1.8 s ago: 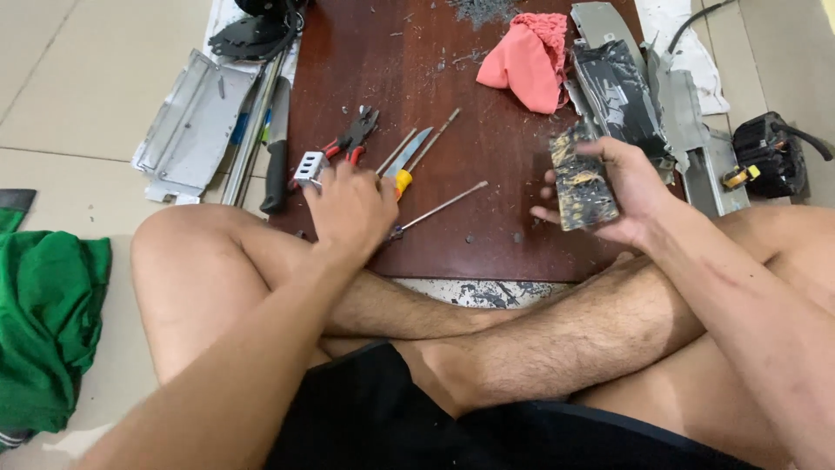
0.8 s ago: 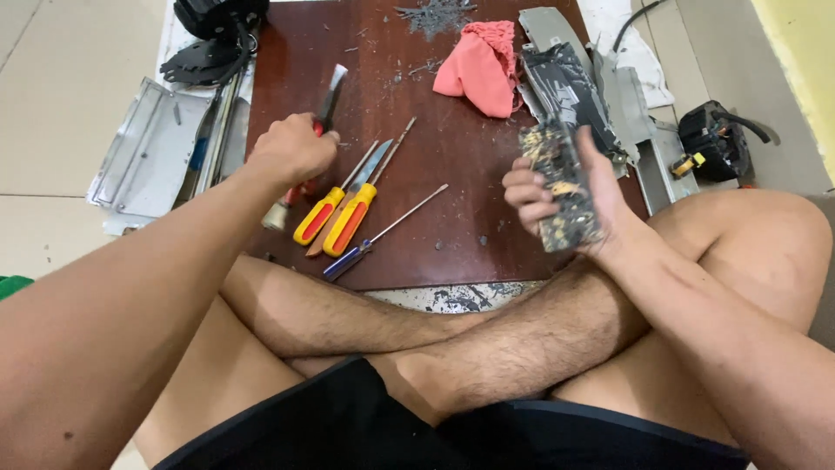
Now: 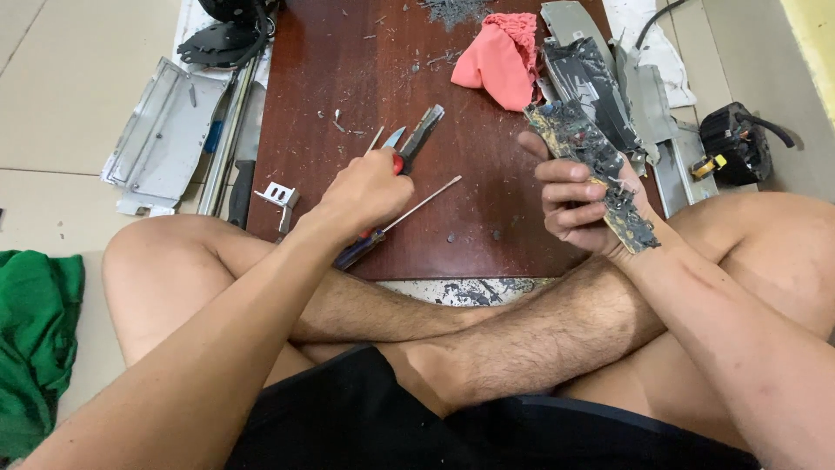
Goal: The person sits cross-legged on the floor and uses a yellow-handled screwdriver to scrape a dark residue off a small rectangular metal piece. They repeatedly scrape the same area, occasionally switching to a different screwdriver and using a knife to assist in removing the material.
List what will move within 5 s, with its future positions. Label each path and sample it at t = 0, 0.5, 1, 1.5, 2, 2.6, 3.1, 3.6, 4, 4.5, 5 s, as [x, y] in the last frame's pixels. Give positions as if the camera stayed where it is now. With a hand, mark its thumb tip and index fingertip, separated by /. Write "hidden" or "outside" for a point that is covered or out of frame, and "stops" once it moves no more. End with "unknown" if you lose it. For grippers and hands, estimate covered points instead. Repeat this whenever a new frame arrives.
residue-covered rectangular metal piece: [592, 174] [536, 215] [539, 211] [540, 216] stops
red and black pliers: [402, 157] [355, 172] [350, 179] stops
blue-handled thin screwdriver: [395, 223] [395, 223] [401, 227] [458, 237] [460, 231] [407, 215] [406, 225] stops
long yellow and red screwdriver: [390, 182] [390, 182] [390, 182] [390, 182] [390, 182] [393, 186] [411, 203] [446, 240] [447, 241] [464, 231] [467, 242]
left hand: [398, 186]/[396, 181] [377, 188]/[354, 168] [378, 245]/[377, 234] [452, 248]/[466, 234] [458, 240]/[471, 228] [397, 226]/[381, 213] [400, 223]/[382, 222] [436, 266]/[436, 230] [436, 269]/[433, 234] [449, 258]/[443, 224] [452, 228]/[464, 248]
right hand: [629, 168]/[527, 128] [513, 193]/[515, 182] [524, 198]/[532, 170] [520, 195]/[519, 173] [518, 195]/[518, 176] [519, 195]/[517, 176] [518, 194]/[516, 176] [517, 193]/[515, 173] [516, 195]/[515, 175] [516, 195]/[512, 175] [523, 197]/[514, 177]

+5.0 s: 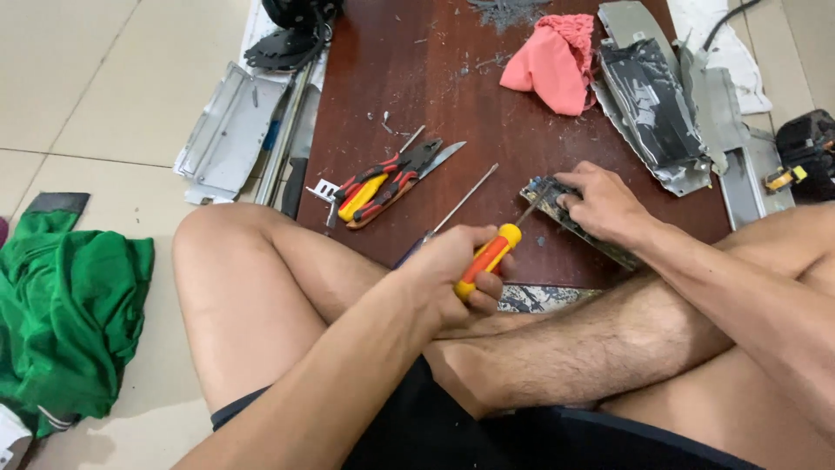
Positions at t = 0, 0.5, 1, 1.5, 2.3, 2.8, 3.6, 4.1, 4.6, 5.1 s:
long yellow and red screwdriver: [506, 238] [485, 239] [476, 245] [474, 248] [465, 240] [469, 238] [474, 231] [489, 252] [477, 249] [468, 234]
left hand: [490, 226]/[501, 246] [482, 263]/[471, 257] [468, 275]/[448, 260] [477, 279]/[444, 260] [461, 263]/[444, 263] [466, 251]/[441, 253] [454, 253]/[463, 228] [480, 251]/[474, 264] [459, 247]/[464, 265] [467, 248]/[446, 248]

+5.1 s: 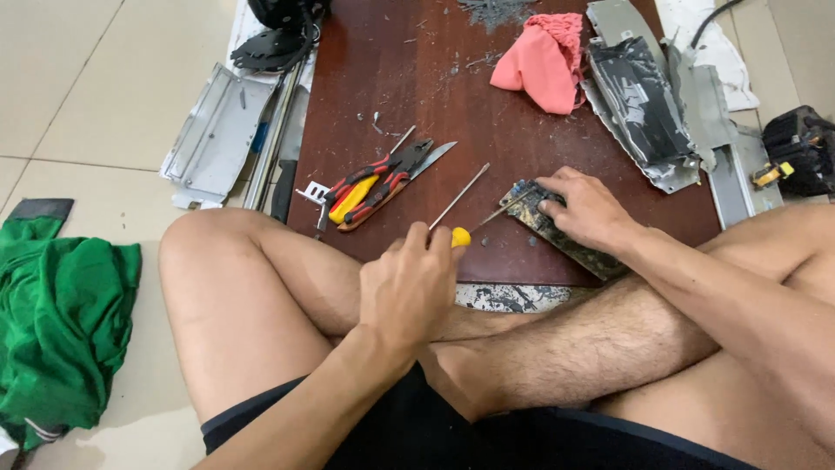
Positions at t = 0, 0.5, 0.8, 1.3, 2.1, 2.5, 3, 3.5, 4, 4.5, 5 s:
long yellow and red screwdriver: [459, 238] [455, 239] [470, 251] [454, 246] [470, 249] [462, 247] [463, 245] [462, 250] [459, 247] [458, 253] [466, 256]
left hand: [459, 252]/[437, 252] [447, 270]/[422, 252] [443, 244]/[448, 269] [448, 264]/[430, 261] [459, 250]/[446, 264] [455, 241]/[448, 268] [451, 248]/[436, 265] [466, 262]/[443, 281] [457, 257]/[439, 267] [462, 272]/[437, 268] [471, 260]/[448, 264]

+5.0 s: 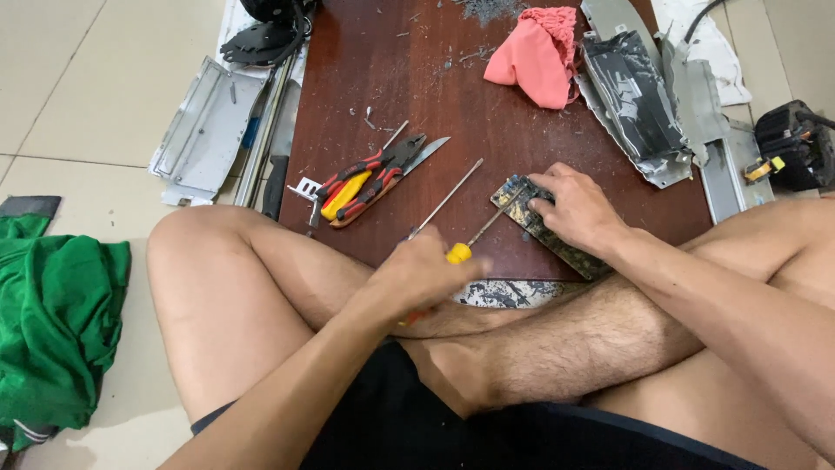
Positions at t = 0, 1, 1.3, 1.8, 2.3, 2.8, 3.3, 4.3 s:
residue-covered rectangular metal piece: [548, 227] [550, 229] [548, 228] [549, 228] [544, 230] [521, 237] [523, 248] [527, 247]
long yellow and red screwdriver: [461, 252] [471, 252] [448, 247] [448, 242] [441, 234] [427, 169] stops
left hand: [466, 256]/[443, 260] [468, 237]/[474, 263] [443, 259]/[430, 248] [450, 263]/[434, 239] [449, 229]/[434, 240] [489, 180]/[485, 177] [512, 190]/[513, 192] [511, 193]/[507, 193]
right hand: [534, 205]/[531, 181] [535, 207]/[534, 184] [534, 206]/[531, 183] [533, 207]/[532, 183] [531, 207]/[532, 183] [522, 221]/[527, 199] [521, 225]/[522, 199] [526, 218]/[525, 207]

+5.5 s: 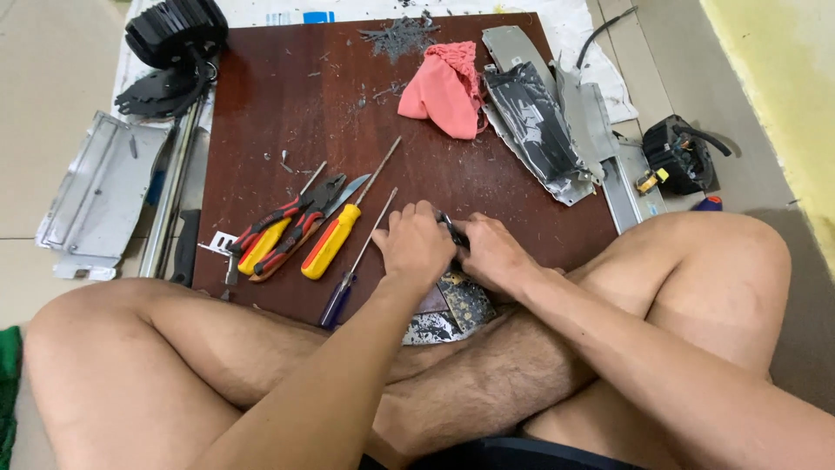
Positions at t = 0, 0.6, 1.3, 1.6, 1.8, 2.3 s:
residue-covered rectangular metal piece: [461, 274] [459, 275] [454, 270] [453, 268] [458, 256] [466, 231]
left hand: [440, 228]/[432, 226] [437, 228]/[429, 226] [321, 205]/[330, 223] [123, 150]/[117, 172] [206, 182]/[207, 187] [378, 284]/[366, 264]
right hand: [454, 252]/[453, 240] [454, 252]/[452, 243] [457, 251]/[458, 234] [463, 263]/[473, 246] [470, 244]/[473, 235] [460, 236]/[467, 222]

